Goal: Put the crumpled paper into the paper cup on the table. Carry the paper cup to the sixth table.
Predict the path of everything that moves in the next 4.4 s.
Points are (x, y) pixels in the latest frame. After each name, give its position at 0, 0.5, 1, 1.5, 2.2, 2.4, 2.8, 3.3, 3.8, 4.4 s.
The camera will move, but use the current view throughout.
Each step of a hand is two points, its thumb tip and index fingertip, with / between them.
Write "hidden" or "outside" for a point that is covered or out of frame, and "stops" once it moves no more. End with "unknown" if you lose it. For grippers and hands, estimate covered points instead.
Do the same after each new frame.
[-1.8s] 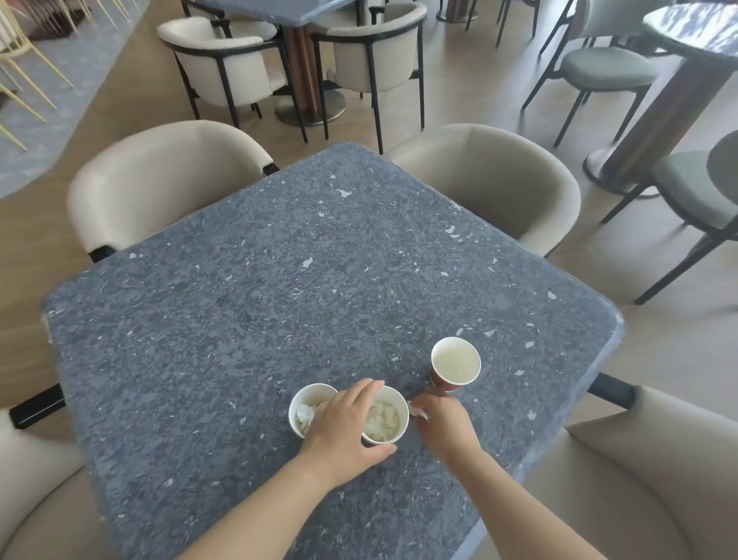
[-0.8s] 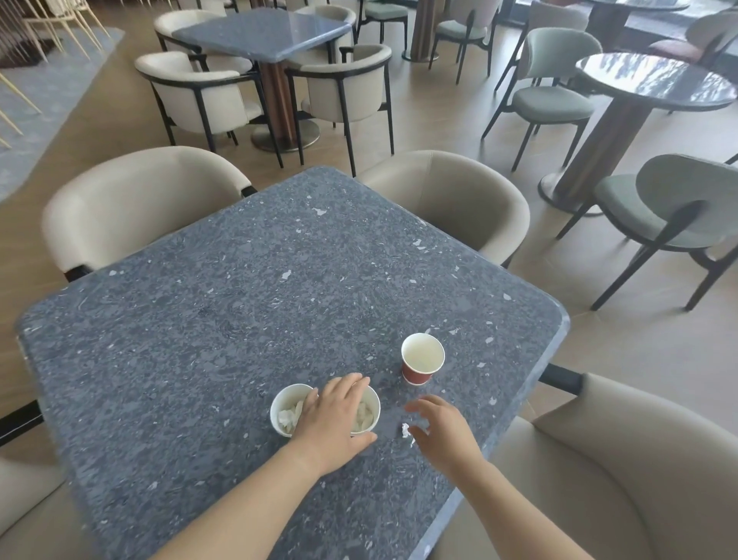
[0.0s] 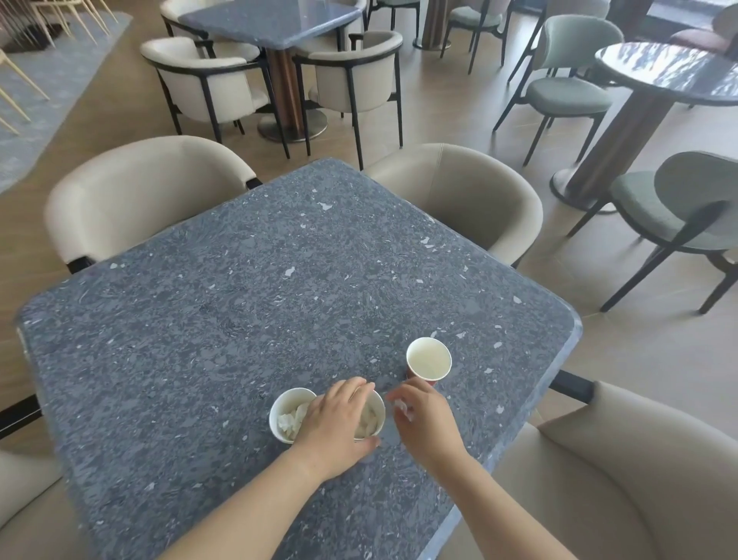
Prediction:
red paper cup stack filled with white paper: (292, 416) (292, 416) (302, 414) (345, 396) (341, 408) (359, 408) (474, 441) (572, 559) outside hidden
red paper cup stack with some paper inside: (369, 416) (369, 416) (367, 409) (435, 335) (426, 373) (419, 388) (514, 425) (616, 511) outside hidden
empty red paper cup: (428, 361) (428, 361) (428, 361) (428, 361) (413, 392) (409, 412) (498, 453) (588, 544) outside outside
small crumpled paper scrap: (402, 408) (372, 416) hidden hidden hidden hidden hidden hidden hidden hidden
left hand: (382, 432)/(374, 373) (342, 449)/(328, 382) (303, 425)/(317, 411) (337, 401)/(355, 384) (336, 409)/(352, 393) (353, 408)/(371, 390) (465, 433)/(484, 414) (553, 529)/(580, 510) outside unknown
right hand: (398, 405)/(386, 399) (368, 416)/(361, 404) (374, 423)/(370, 420) (446, 360)/(435, 348) (423, 399)/(417, 400) (431, 405)/(420, 399) (544, 467)/(523, 449) outside/(637, 547) outside unknown

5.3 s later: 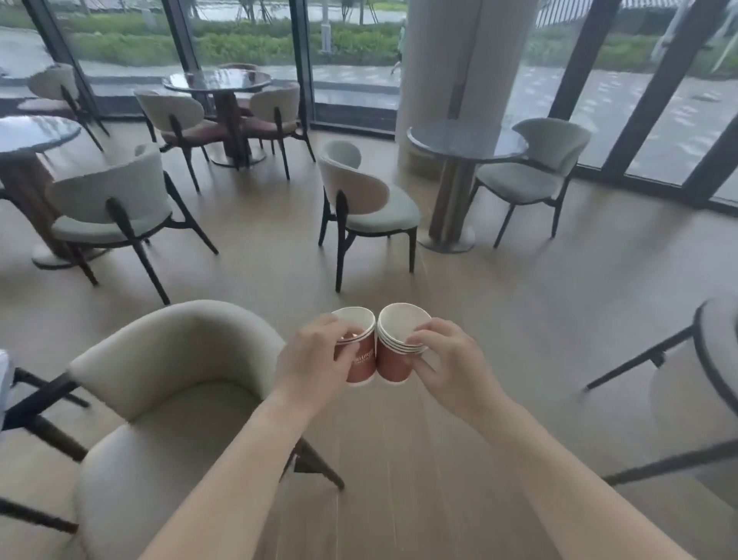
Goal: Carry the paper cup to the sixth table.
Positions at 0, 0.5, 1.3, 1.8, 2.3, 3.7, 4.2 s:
red paper cup stack filled with white paper: (357, 344) (423, 283) (318, 180) (274, 134) (238, 98) (218, 64) (220, 63)
red paper cup stack with some paper inside: (400, 337) (452, 283) (336, 179) (289, 135) (253, 100) (228, 66) (230, 66)
empty red paper cup: (394, 365) (450, 291) (333, 174) (287, 128) (248, 94) (224, 61) (226, 62)
left hand: (353, 344)/(362, 333) (422, 277)/(427, 273) (317, 173)/(320, 169) (272, 129)/(274, 126) (236, 93)/(237, 91) (217, 62)/(218, 60) (220, 61)/(220, 60)
right hand: (414, 358)/(405, 345) (461, 289)/(458, 280) (336, 175)/(334, 170) (291, 130)/(288, 127) (254, 97)/(250, 93) (228, 63)/(226, 61) (229, 64)/(228, 62)

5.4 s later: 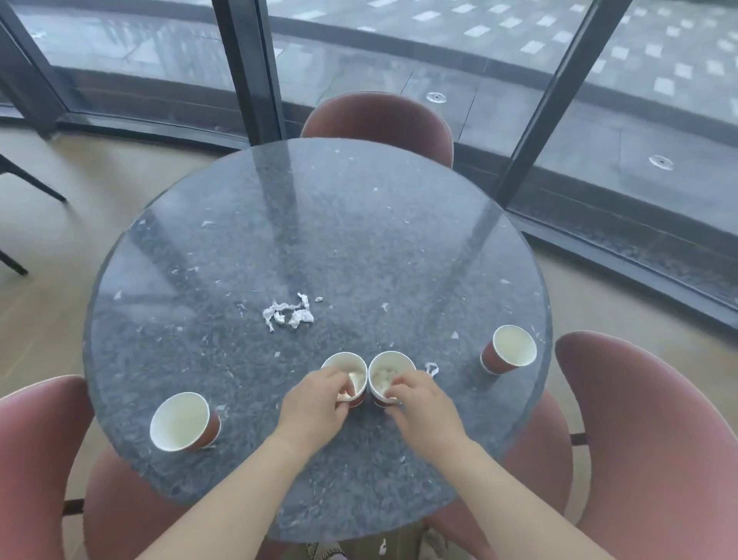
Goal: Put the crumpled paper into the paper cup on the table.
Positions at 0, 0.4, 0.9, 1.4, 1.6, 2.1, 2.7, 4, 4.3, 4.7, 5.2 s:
red paper cup stack filled with white paper: (347, 378) (350, 376) (343, 379) (341, 386) (316, 373) (288, 347) (288, 347) (288, 347) (288, 347) (277, 344) (248, 351)
small crumpled paper scrap: (431, 369) (431, 369) (423, 366) (349, 368) hidden hidden hidden hidden hidden hidden hidden
bunch of crumpled paper scraps: (287, 314) (287, 314) (287, 314) (287, 314) (287, 314) (287, 314) (295, 325) (288, 351) (288, 351) (279, 349) (251, 356)
twisted white paper scrap: (303, 300) (303, 300) (303, 300) (303, 300) (303, 300) (303, 300) (303, 300) (303, 300) (303, 300) (306, 314) (260, 339)
left hand: (345, 397)/(351, 389) (358, 380)/(359, 373) (335, 387)/(334, 368) (324, 380)/(334, 365) (291, 373)/(302, 356) (263, 313)/(259, 303) (280, 322)/(286, 317) (273, 336)/(274, 319) (270, 333)/(276, 326) (257, 336)/(265, 332) (232, 341)/(236, 339)
right hand: (387, 404)/(385, 395) (430, 365)/(424, 351) (429, 365)/(416, 367) (355, 367)/(345, 361) (343, 355)/(330, 346) (308, 307)/(300, 296) (305, 317)/(299, 311) (312, 318)/(300, 313) (309, 311)/(300, 302) (307, 311)/(298, 313) (264, 342)/(252, 333)

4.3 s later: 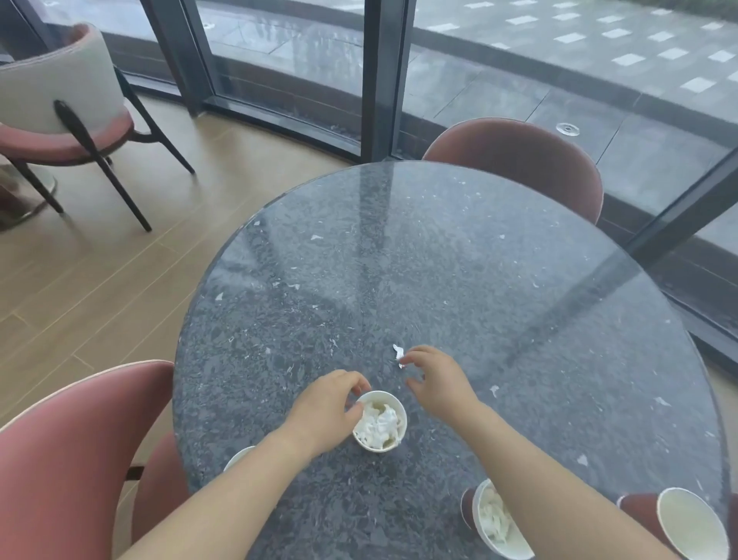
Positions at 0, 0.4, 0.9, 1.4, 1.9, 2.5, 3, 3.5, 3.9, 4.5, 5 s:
red paper cup stack filled with white paper: (378, 421) (368, 416) (341, 435) (250, 495) (203, 526) (373, 517) (477, 528) (533, 556) stops
red paper cup stack with some paper inside: (495, 518) (495, 518) (495, 518) (495, 518) (495, 518) (495, 518) (495, 518) (516, 522) (532, 514) (592, 477) (520, 483)
empty red paper cup: (239, 460) (239, 460) (239, 460) (239, 460) (239, 460) (373, 498) hidden hidden hidden hidden hidden
empty red paper cup: (677, 524) (677, 524) (677, 524) (677, 524) (677, 524) (677, 524) (677, 524) (705, 538) (681, 533) (631, 552) outside
bunch of crumpled paper scraps: (377, 425) (367, 420) (342, 432) (265, 464) (231, 478) (375, 474) (439, 470) (430, 462) stops
twisted white paper scrap: (399, 354) (399, 375) (357, 418) hidden hidden hidden hidden hidden hidden hidden hidden
left hand: (363, 400)/(371, 394) (348, 399)/(357, 397) (325, 411)/(332, 412) (225, 459)/(240, 447) (215, 511)/(206, 448) outside/(334, 541) (453, 510)/(458, 448) (529, 555)/(560, 493) (553, 545)/(570, 481) (622, 519)/(635, 442) (543, 518)/(555, 459)
right hand: (408, 378)/(399, 364) (402, 373)/(391, 371) (362, 427)/(352, 412) (289, 475)/(278, 464) (254, 496)/(249, 486) (403, 491)/(388, 484) (588, 526)/(561, 494) outside/(659, 540) outside/(640, 539) outside/(601, 556) outside/(588, 558)

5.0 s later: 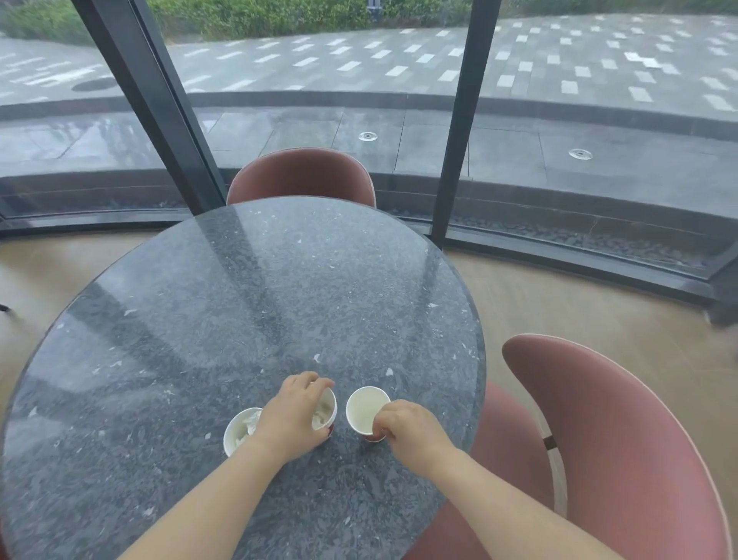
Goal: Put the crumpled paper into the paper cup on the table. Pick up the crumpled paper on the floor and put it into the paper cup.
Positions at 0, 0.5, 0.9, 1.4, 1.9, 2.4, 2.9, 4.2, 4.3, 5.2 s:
red paper cup stack filled with white paper: (243, 433) (243, 433) (243, 433) (243, 433) (243, 443) (280, 482) (297, 525) (297, 493) (297, 493) hidden
red paper cup stack with some paper inside: (323, 410) (328, 370) (360, 394) (359, 416) (343, 420) (339, 457) (348, 482) (349, 472) (349, 472) hidden
empty red paper cup: hidden hidden hidden hidden (270, 458) (304, 495) (311, 514) (302, 507) (302, 507) hidden
empty red paper cup: (368, 413) (358, 417) (369, 436) (369, 436) (332, 453) (327, 498) (359, 540) (352, 495) (352, 495) hidden
bunch of crumpled paper scraps: (254, 436) (254, 436) (254, 436) (254, 436) (258, 425) (294, 459) (302, 487) (299, 486) (299, 486) hidden
left hand: (333, 422)/(333, 379) (336, 385)/(328, 338) (375, 412)/(374, 357) (357, 443)/(357, 383) (269, 462)/(267, 433) (281, 494)/(300, 477) outside/(324, 531) outside outside outside
right hand: (395, 428)/(376, 431) (391, 430)/(371, 433) (406, 414)/(392, 398) (390, 437)/(369, 403) (352, 439)/(349, 433) (348, 482)/(348, 474) (382, 556)/(360, 522) outside outside outside

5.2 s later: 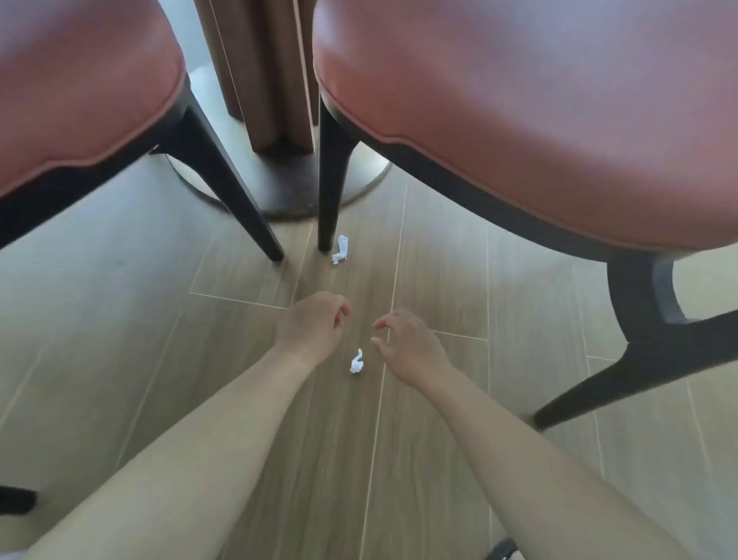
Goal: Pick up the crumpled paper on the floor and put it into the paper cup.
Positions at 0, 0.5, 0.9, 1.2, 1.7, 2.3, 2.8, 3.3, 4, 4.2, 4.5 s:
small crumpled paper wad: (356, 363) (356, 363) (356, 363) (359, 360) (367, 346) (332, 321) (297, 296) (289, 307) (298, 316) (300, 318) (313, 301)
crumpled white paper strip: (340, 249) (340, 249) (340, 249) (340, 249) (340, 249) (340, 249) (340, 249) (339, 270) (333, 303) (345, 335) (356, 307)
left hand: (337, 315)/(347, 313) (342, 351)/(344, 344) (348, 365)/(351, 349) (354, 362)/(361, 342) (368, 342)/(370, 335) (334, 318)/(335, 318) (298, 292)/(300, 293) (290, 305)/(293, 305) (299, 315)/(302, 312) (303, 314)/(305, 312) (314, 297)/(315, 294)
right hand: (373, 337)/(374, 328) (379, 366)/(381, 348) (376, 363)/(382, 339) (384, 365)/(389, 340) (394, 360)/(399, 335) (364, 334)/(367, 309) (337, 293)/(334, 263) (344, 306)/(330, 280) (344, 323)/(327, 310) (353, 330)/(338, 331) (363, 306)/(349, 304)

